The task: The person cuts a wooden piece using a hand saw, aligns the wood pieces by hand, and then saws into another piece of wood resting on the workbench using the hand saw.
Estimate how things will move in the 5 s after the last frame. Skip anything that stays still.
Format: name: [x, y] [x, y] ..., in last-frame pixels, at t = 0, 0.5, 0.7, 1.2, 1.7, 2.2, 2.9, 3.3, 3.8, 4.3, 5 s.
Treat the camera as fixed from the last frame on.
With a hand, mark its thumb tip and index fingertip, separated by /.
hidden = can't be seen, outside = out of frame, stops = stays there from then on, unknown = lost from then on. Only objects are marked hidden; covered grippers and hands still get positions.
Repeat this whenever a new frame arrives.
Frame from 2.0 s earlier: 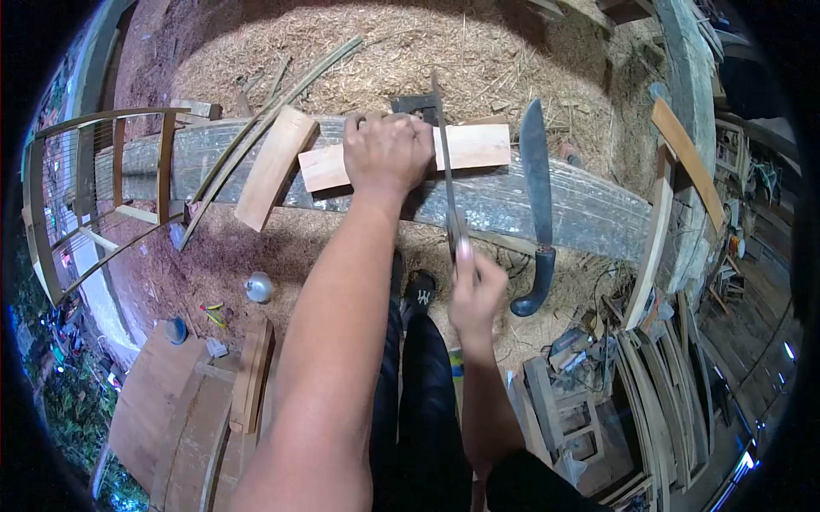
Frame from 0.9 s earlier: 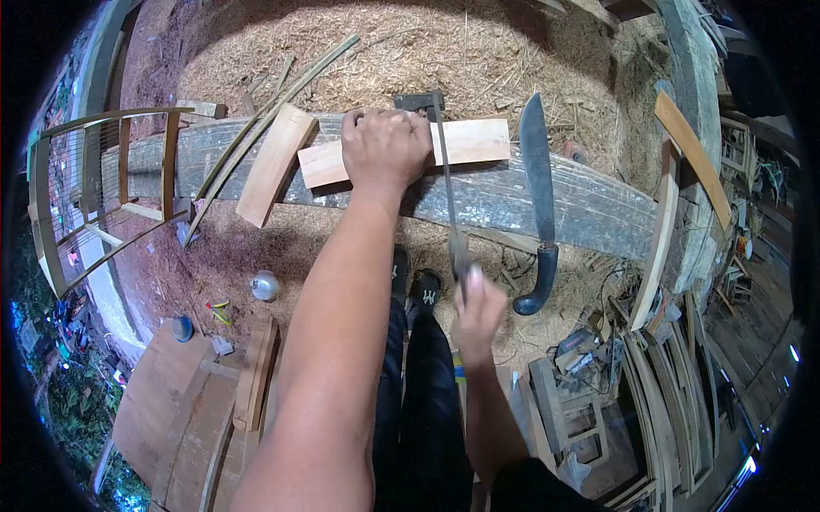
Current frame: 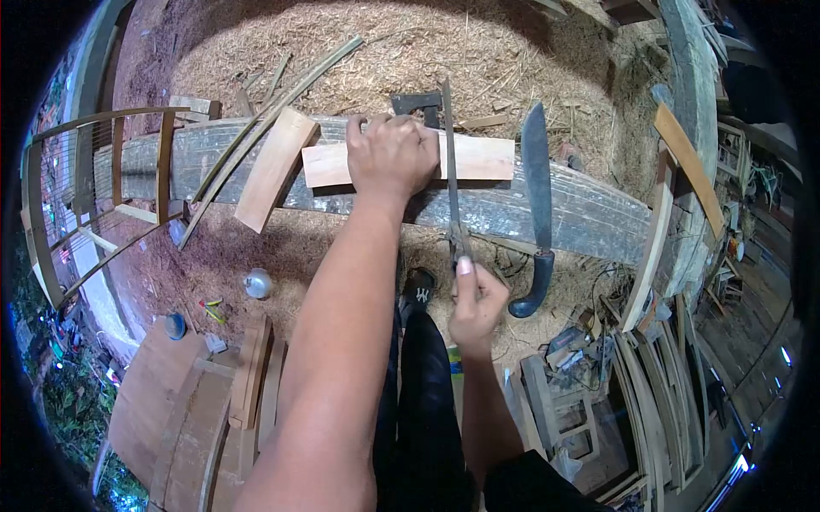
hand saw: [454, 198] [453, 205] [450, 224] [451, 184] [451, 241] [453, 240] [453, 223] [455, 212] [455, 231] [455, 179] [464, 230]
right hand: [462, 263]/[457, 292] [455, 270]/[448, 293] [455, 290]/[451, 313] [457, 246]/[451, 272] [454, 306]/[446, 328] [460, 306]/[450, 333] [463, 292]/[451, 313] [457, 285]/[452, 302] [458, 293]/[454, 315] [467, 240]/[467, 270] [479, 297]/[476, 326]

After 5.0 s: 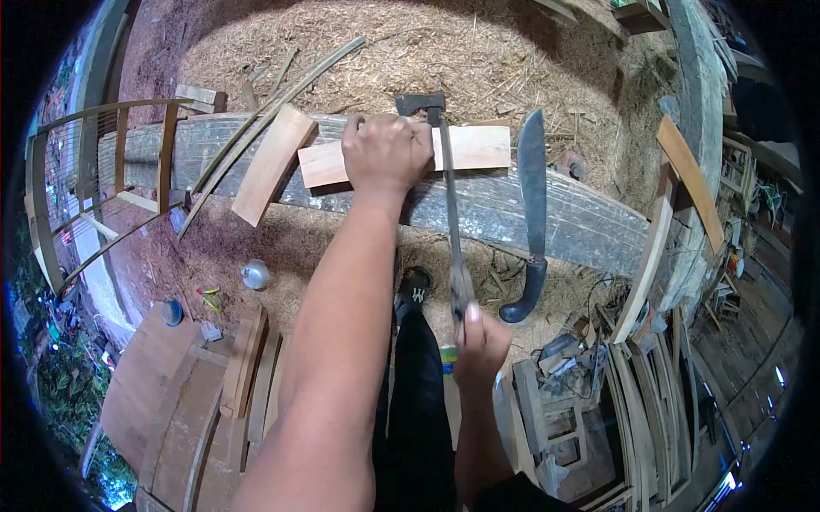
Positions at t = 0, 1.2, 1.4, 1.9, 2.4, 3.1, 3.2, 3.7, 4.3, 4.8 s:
hand saw: [455, 234] [451, 225] [450, 164] [458, 223] [457, 228] [456, 221] [452, 223] [449, 162] [457, 188] [482, 155]
right hand: [467, 301]/[463, 330] [464, 287]/[459, 325] [462, 227]/[457, 260] [465, 303]/[460, 332] [462, 304]/[460, 331] [452, 294]/[453, 318] [447, 290]/[450, 313] [447, 233]/[453, 260] [455, 260]/[455, 285] [518, 196]/[498, 217]

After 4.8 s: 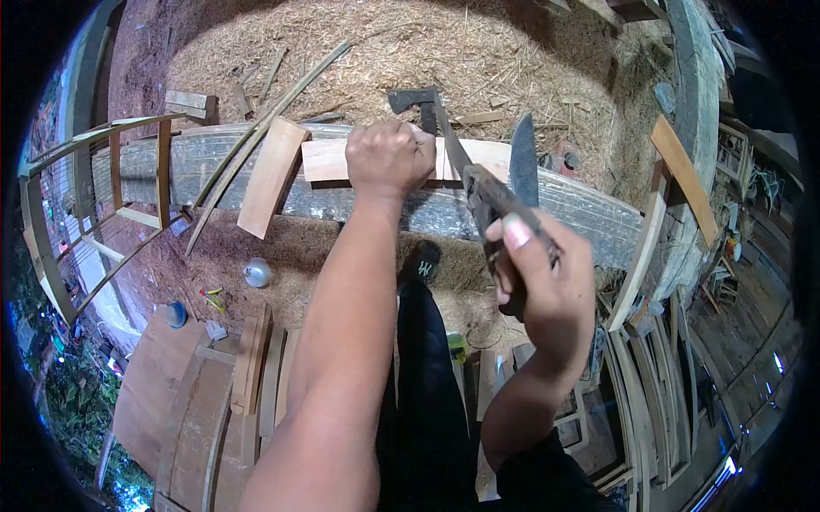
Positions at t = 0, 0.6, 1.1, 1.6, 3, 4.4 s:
hand saw: [477, 183] [450, 238] [453, 195] [447, 201] [452, 225] [447, 197]
left hand: [414, 131]/[405, 141] [415, 127]/[406, 139] [414, 127]/[407, 135] [419, 121]/[408, 126] [421, 116]/[413, 125] [422, 127]/[413, 121]
right hand: [510, 225]/[492, 240] [466, 315]/[454, 340] [489, 258]/[461, 294] [452, 263]/[442, 300] [450, 302]/[454, 331] [431, 264]/[433, 292]

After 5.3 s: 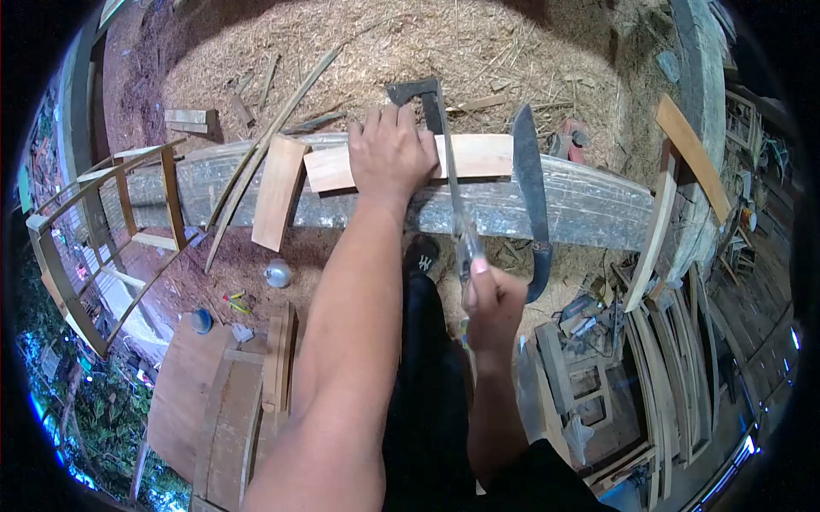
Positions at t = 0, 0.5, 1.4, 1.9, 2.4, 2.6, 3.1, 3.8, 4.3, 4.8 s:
hand saw: [456, 196] [456, 189] [460, 237] [459, 223] [451, 173] [464, 243] [461, 212] [456, 192] [460, 196] [459, 224]
right hand: [476, 258]/[474, 301] [459, 260]/[457, 292] [481, 317]/[470, 347] [485, 292]/[475, 329] [482, 236]/[471, 282] [484, 319]/[474, 359] [492, 284]/[481, 329] [478, 259]/[466, 308] [485, 271]/[466, 313] [479, 307]/[463, 348]

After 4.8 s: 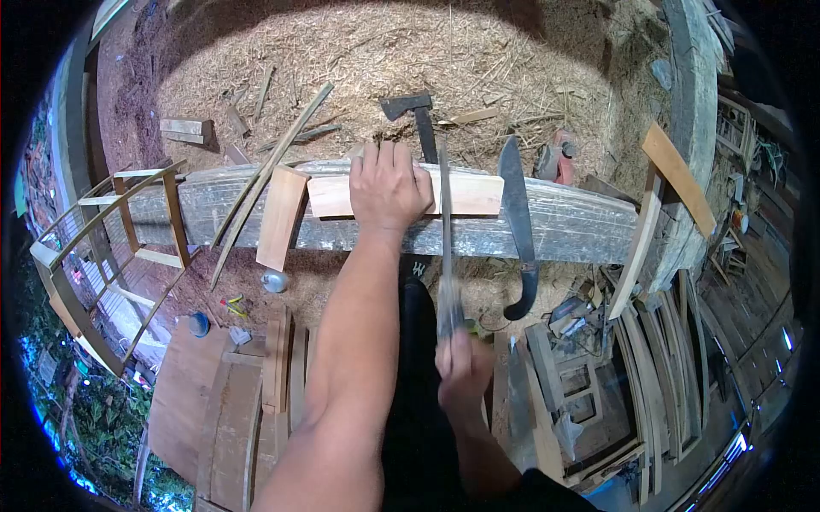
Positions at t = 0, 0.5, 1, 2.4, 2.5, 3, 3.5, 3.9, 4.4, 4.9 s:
hand saw: [448, 256] [449, 281] [445, 261] [449, 244] [450, 244] [458, 252] [548, 338] [515, 367] [501, 377] [505, 378]
long pale curved wood piece: [406, 193] [406, 192] [406, 192] [410, 200] [409, 200] [409, 204] [391, 250] [392, 318] [394, 349] [396, 354]
left hand: [414, 162]/[405, 161] [415, 168]/[404, 167] [413, 165]/[402, 162] [423, 170]/[413, 165] [422, 169]/[413, 165] [432, 211]/[419, 182] [386, 256]/[386, 252] [389, 316]/[391, 323] [402, 355]/[399, 337] [410, 371]/[403, 335]
right hand: [466, 331]/[452, 363] [458, 350]/[444, 381] [462, 313]/[446, 345] [458, 299]/[438, 319] [465, 300]/[445, 322] [482, 306]/[460, 326] [540, 399]/[512, 401] [516, 429]/[495, 426] [505, 432]/[486, 428] [507, 432]/[486, 429]

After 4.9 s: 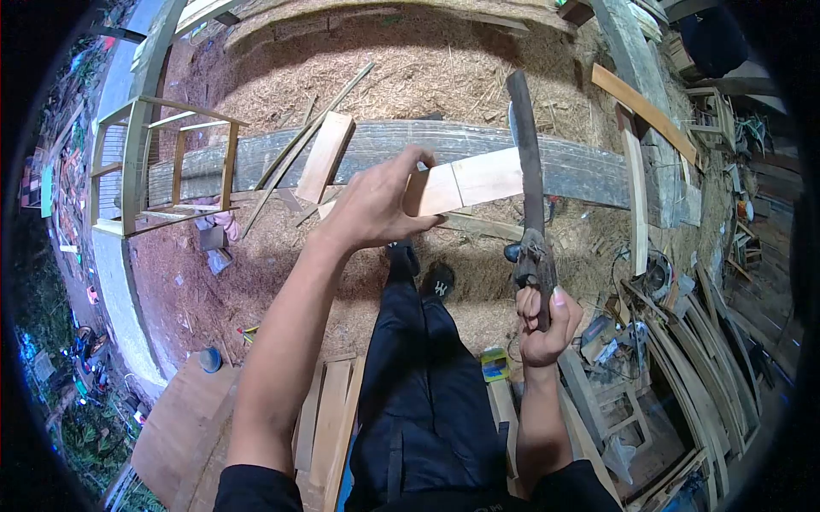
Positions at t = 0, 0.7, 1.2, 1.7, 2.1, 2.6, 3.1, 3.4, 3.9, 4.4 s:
hand saw: [533, 209] [539, 201] [536, 205] [483, 176] [467, 152] [467, 151] [462, 135] [460, 135] [464, 145] [466, 150]
long pale curved wood piece: [423, 192] [428, 202] [428, 172] [425, 123] stops
left hand: [437, 219]/[428, 165] [452, 219]/[440, 191] [444, 200]/[439, 149] [438, 140]/[435, 105] [443, 137]/[433, 107] [424, 101]/[417, 113] [435, 97]/[426, 109] [433, 98]/[427, 106] stops
right hand: [560, 293]/[535, 316] [564, 289]/[537, 311] [560, 290]/[536, 313] [511, 227]/[494, 257] [494, 191]/[481, 221] [493, 191]/[483, 219] [468, 174]/[475, 182] [471, 172]/[480, 197] [483, 183]/[486, 206] [484, 188]/[491, 216]

